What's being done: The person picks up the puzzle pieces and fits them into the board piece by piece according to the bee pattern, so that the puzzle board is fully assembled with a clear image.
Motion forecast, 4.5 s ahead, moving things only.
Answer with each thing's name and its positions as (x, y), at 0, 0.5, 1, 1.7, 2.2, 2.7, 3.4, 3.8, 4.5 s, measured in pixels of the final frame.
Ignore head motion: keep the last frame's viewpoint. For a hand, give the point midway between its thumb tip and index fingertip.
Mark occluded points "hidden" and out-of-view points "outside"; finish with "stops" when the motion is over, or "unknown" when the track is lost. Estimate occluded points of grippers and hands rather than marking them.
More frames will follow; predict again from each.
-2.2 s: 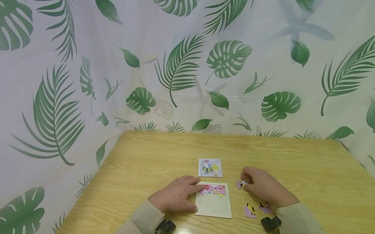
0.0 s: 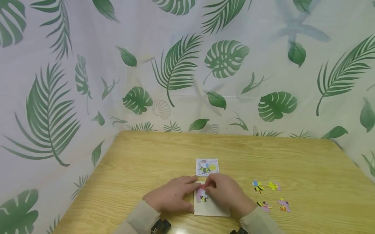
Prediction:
right hand: (209, 183) (209, 186) (208, 185) (209, 186) (208, 184) (208, 186) (239, 177) (252, 176) (254, 180)

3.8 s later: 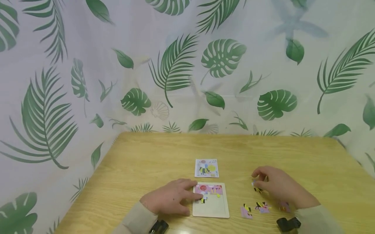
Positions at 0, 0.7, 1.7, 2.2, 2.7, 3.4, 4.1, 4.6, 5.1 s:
puzzle piece with blue wing and yellow-black stripes: (257, 186) (256, 186) (256, 185) (254, 184) (251, 185) (223, 194) (210, 198) stops
right hand: (252, 176) (254, 180) (254, 180) (253, 176) (251, 172) (227, 179) (215, 184) (213, 185) (212, 185)

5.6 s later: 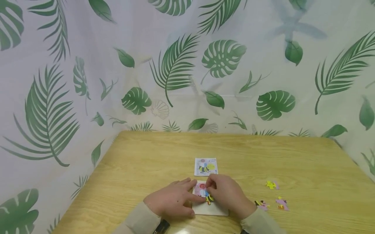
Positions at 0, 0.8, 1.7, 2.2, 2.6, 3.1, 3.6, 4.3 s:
right hand: (211, 183) (210, 185) (211, 183) (212, 183) (211, 183) (212, 183) (212, 184) (249, 179)

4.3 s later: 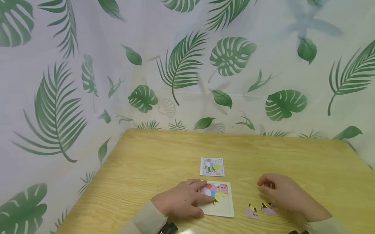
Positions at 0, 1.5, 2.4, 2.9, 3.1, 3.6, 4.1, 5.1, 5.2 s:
puzzle piece with yellow bee face: hidden (280, 187) (276, 188) (264, 187) (258, 188) (246, 191) (231, 194) (222, 197) (221, 197)
right hand: (257, 181) (278, 181) (277, 179) (265, 178) (260, 178) (249, 181) (236, 184) (228, 187) (228, 187)

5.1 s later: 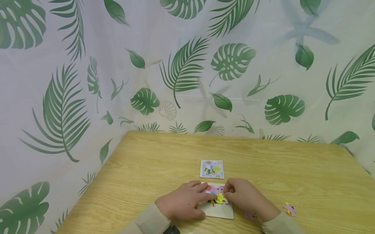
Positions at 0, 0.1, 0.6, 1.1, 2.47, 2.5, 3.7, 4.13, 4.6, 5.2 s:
pink corner puzzle piece with bee tail: (251, 215) (251, 215) (251, 215) (251, 215) (251, 215) (251, 215) (249, 210) (247, 209) (244, 210) (220, 206)
left hand: (216, 199) (216, 199) (215, 199) (216, 199) (209, 195) stops
right hand: (228, 189) (228, 189) (228, 189) (228, 188) (230, 188) (231, 187) (249, 204) (247, 203) (243, 198) (223, 191)

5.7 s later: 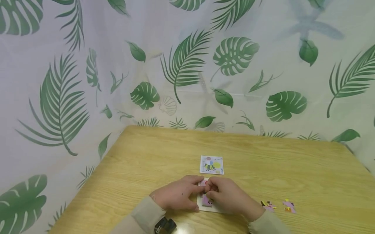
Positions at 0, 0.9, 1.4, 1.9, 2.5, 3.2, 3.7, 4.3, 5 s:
right hand: (211, 187) (208, 191) (210, 190) (211, 190) (213, 188) (213, 188) (214, 188) (213, 188) (245, 185)

